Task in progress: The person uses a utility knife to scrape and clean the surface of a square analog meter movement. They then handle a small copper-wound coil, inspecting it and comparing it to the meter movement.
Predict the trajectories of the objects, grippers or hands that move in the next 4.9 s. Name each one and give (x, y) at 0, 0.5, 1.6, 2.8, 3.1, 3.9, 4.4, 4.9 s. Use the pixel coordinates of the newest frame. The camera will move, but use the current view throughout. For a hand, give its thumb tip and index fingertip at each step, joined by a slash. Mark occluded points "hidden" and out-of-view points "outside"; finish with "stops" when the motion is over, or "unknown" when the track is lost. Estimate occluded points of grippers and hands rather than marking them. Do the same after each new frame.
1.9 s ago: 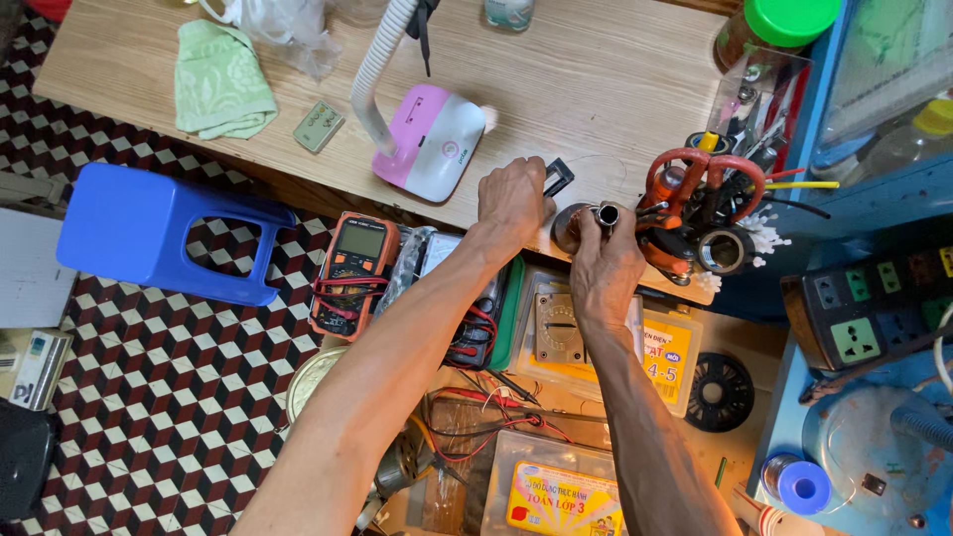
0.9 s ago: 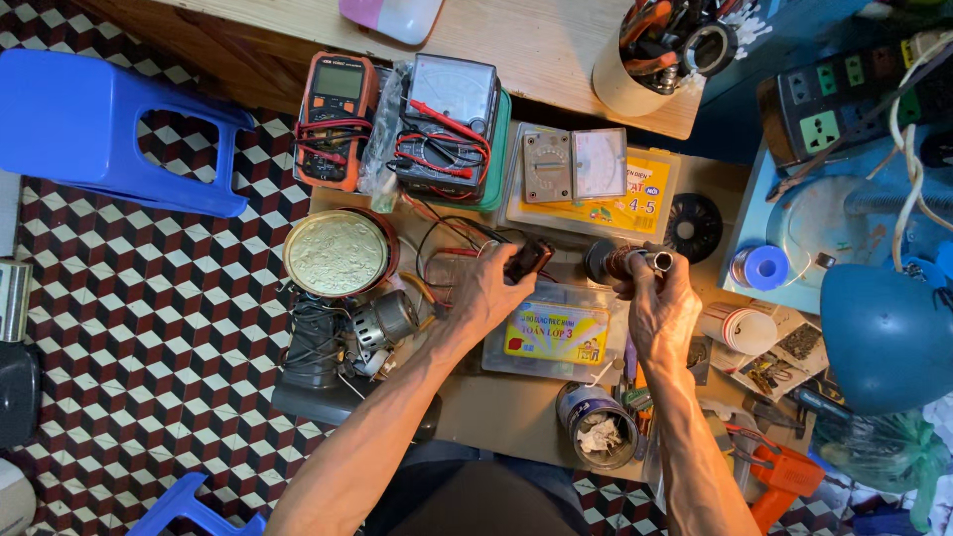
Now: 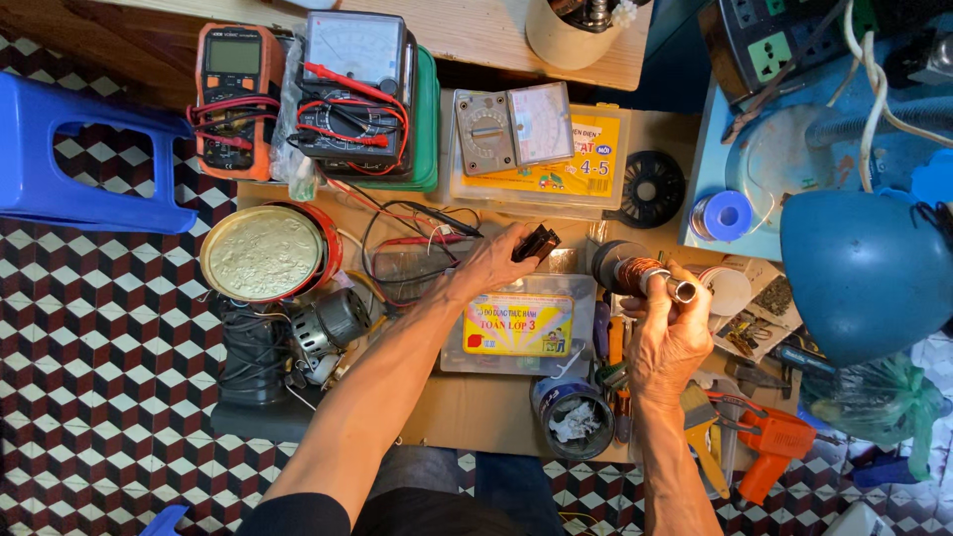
small black bobbin with copper winding: (535, 244) (530, 275) (473, 289) (448, 296) (450, 285) (468, 273) stops
copper wire spool on metal tube: (637, 274) (626, 263) (547, 242) (555, 252) stops
small grey analog meter: (514, 128) (514, 128) (514, 128) (514, 128) (514, 128) (532, 138) (572, 146) (579, 144)
clear plastic box with yellow TOAN LOP 3 label: (518, 326) (509, 355) (505, 373) stops
left hand: (542, 259)/(531, 230) (534, 290)/(525, 265) (482, 306)/(464, 291) (456, 308)/(437, 294) (456, 298)/(437, 286) (472, 291)/(456, 273) stops
right hand: (658, 280)/(672, 265) (642, 266)/(651, 253) (551, 203)/(556, 214) (592, 208)/(577, 221) (615, 231)/(606, 236) (545, 188)/(548, 98) (572, 198)/(597, 106) (535, 188)/(549, 137)

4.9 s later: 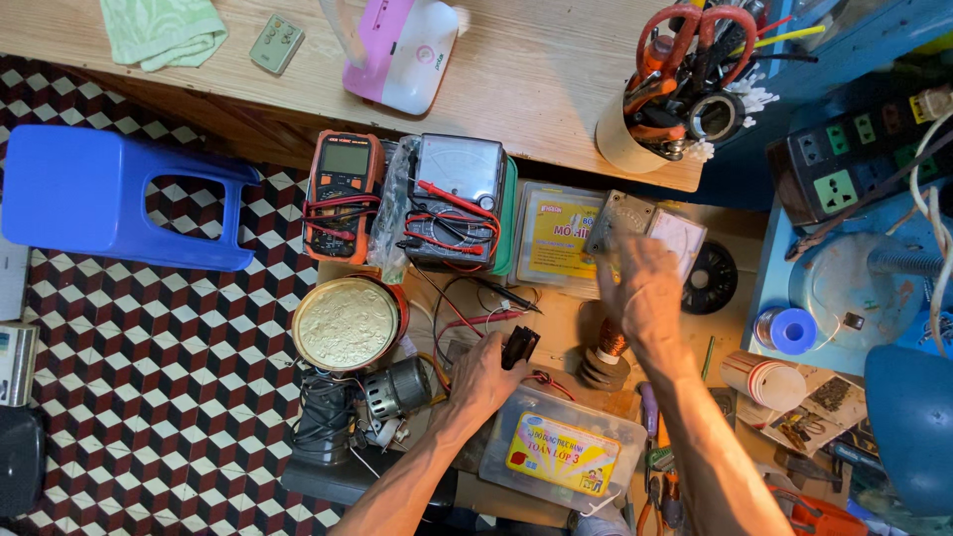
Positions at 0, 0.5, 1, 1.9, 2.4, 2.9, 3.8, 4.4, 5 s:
small black bobbin with copper winding: (518, 347) (515, 353) (519, 357) (519, 360) (532, 368) (532, 383) (533, 396) (553, 422) (551, 409)
purple tin can of paper scraps: (603, 529) (603, 529) (603, 529) (603, 529) (603, 529) (603, 529) (670, 517) (511, 324) (474, 314)
left hand: (524, 363)/(507, 346) (518, 367)/(504, 353) (522, 372)/(508, 361) (520, 371)/(507, 362) (535, 389)/(522, 358) (525, 401)/(519, 370) (541, 407)/(532, 382) (551, 440)/(535, 420) (550, 430)/(540, 398)
right hand: (593, 269)/(611, 225) (529, 267)/(538, 223) (527, 263)/(540, 225) (532, 275)/(530, 245) (583, 391)/(575, 379) (684, 443)/(658, 434) (705, 528)/(713, 495) (545, 304)/(552, 296) (639, 406)/(616, 411)

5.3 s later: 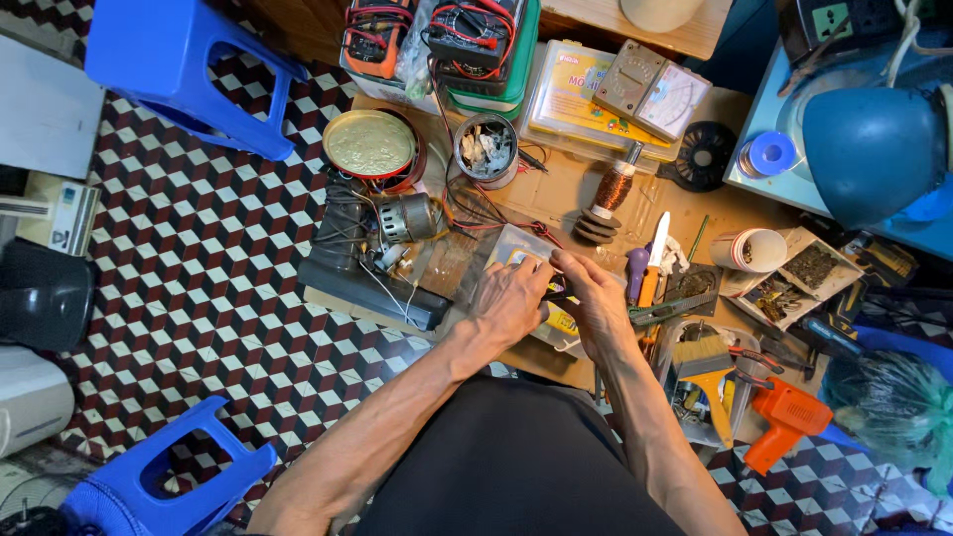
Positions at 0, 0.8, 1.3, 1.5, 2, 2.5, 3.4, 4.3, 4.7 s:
small black bobbin with copper winding: (555, 284) (577, 260) (580, 260) (563, 263) (546, 290) (560, 297) (546, 260) (503, 200) (505, 206)
left hand: (544, 307)/(546, 275) (568, 279)/(567, 243) (569, 275)/(574, 250) (565, 279)/(565, 257) (557, 312)/(553, 281) (566, 317)/(563, 275) (533, 255)/(552, 251) (503, 196)/(506, 193) (510, 209)/(511, 193)
right hand: (573, 261)/(558, 258) (600, 249)/(600, 244) (609, 257)/(609, 253) (619, 251)/(613, 248) (626, 238)/(616, 236) (634, 233)/(626, 233) (635, 240)/(628, 238) (633, 268)/(626, 270) (638, 271)/(628, 273)

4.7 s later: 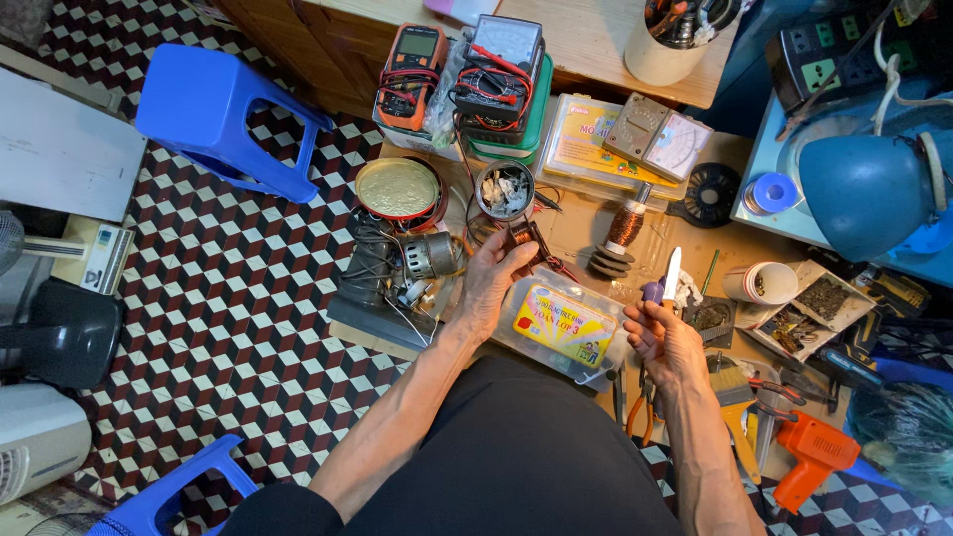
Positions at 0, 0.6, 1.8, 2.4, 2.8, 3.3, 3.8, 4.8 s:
small black bobbin with copper winding: (524, 244) (497, 250) (536, 276) (523, 244) (517, 278) (505, 250) (509, 230) (504, 217)
left hand: (530, 247)/(529, 232) (500, 241)/(506, 231) (534, 265)/(550, 261) (522, 241)/(532, 227) (515, 269)/(531, 260) (489, 237)/(506, 239) (494, 229)/(510, 215) (485, 192)/(516, 189)
right hand: (652, 304)/(643, 306) (657, 306)/(649, 309) (597, 285)/(576, 296) (608, 326)/(592, 326) (683, 294)/(662, 296) (710, 290)/(694, 294) (696, 303)/(682, 308) (668, 324)/(659, 329)

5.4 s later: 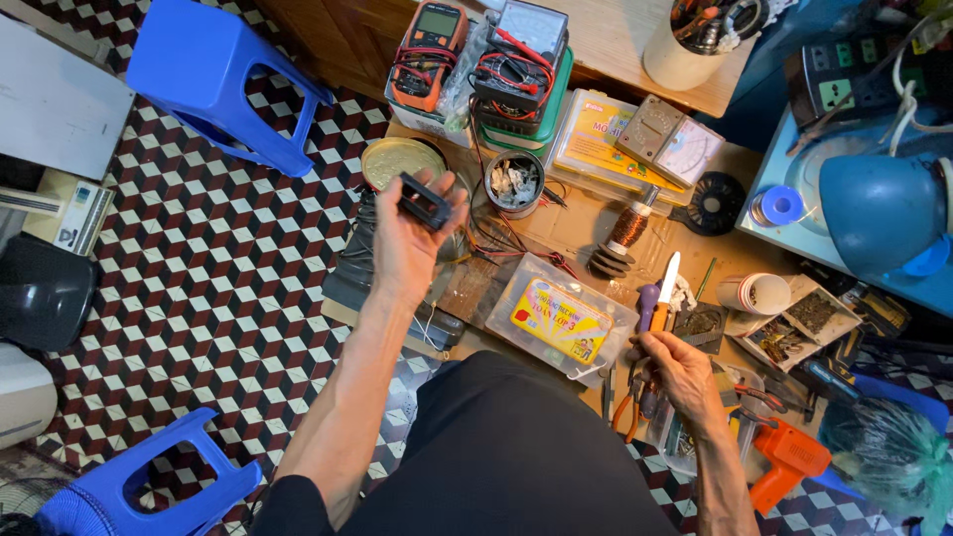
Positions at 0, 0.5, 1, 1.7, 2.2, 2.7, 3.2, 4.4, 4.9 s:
small black bobbin with copper winding: (423, 203) (459, 231) (594, 297) (617, 282) (617, 284) (621, 293) (611, 303) (617, 298) (628, 305)
left hand: (391, 183)/(427, 175) (431, 211)/(460, 204) (597, 281)/(606, 262) (631, 297)/(630, 260) (641, 304)/(629, 272) (633, 308)/(633, 279) (610, 318)/(625, 283) (597, 317)/(636, 303) (607, 321)/(638, 308)
right hand: (650, 339)/(634, 343) (642, 363)/(636, 359) (592, 333)/(619, 318) (627, 322)/(635, 300) (626, 318)/(621, 303) (629, 327)/(625, 310) (619, 338)/(614, 321) (633, 333)/(619, 320) (639, 331)/(621, 321)

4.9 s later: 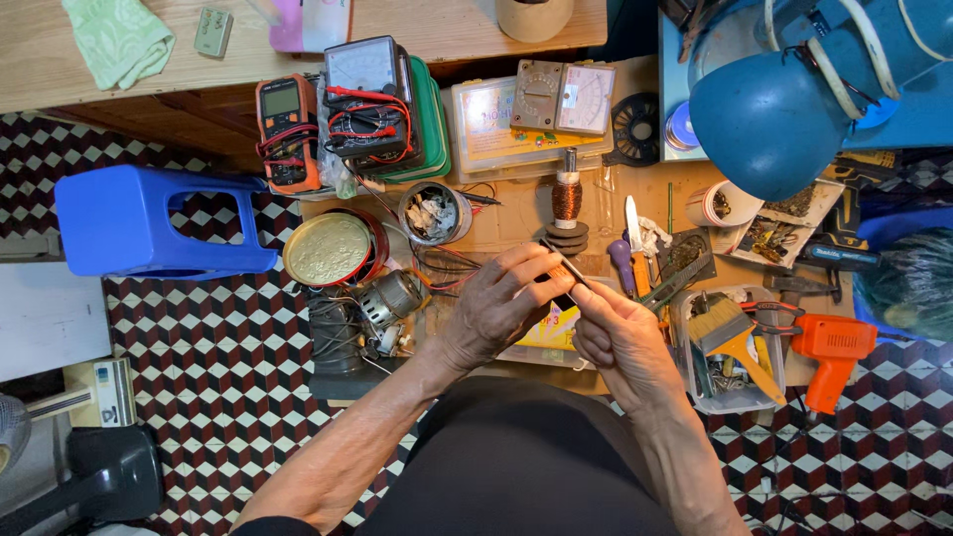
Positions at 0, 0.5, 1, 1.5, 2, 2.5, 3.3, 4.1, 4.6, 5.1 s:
small black bobbin with copper winding: (563, 272) (571, 262) (583, 258) (568, 262) (563, 266) (564, 274) (543, 265) (548, 278) stops
left hand: (551, 297)/(566, 277) (550, 277)/(548, 248) (583, 283)/(569, 247) (567, 268)/(555, 246) (561, 265)/(553, 247) (555, 274)/(564, 259) (526, 266)/(539, 255) (527, 265)/(547, 266) stops
right hand: (586, 292)/(568, 287) (595, 285)/(577, 269) (605, 290)/(588, 270) (589, 288)/(572, 273) (584, 288)/(570, 268) (578, 293)/(576, 268) (563, 305)/(573, 273) (565, 309)/(569, 279) (575, 307)/(571, 285) (574, 306)/(569, 282)

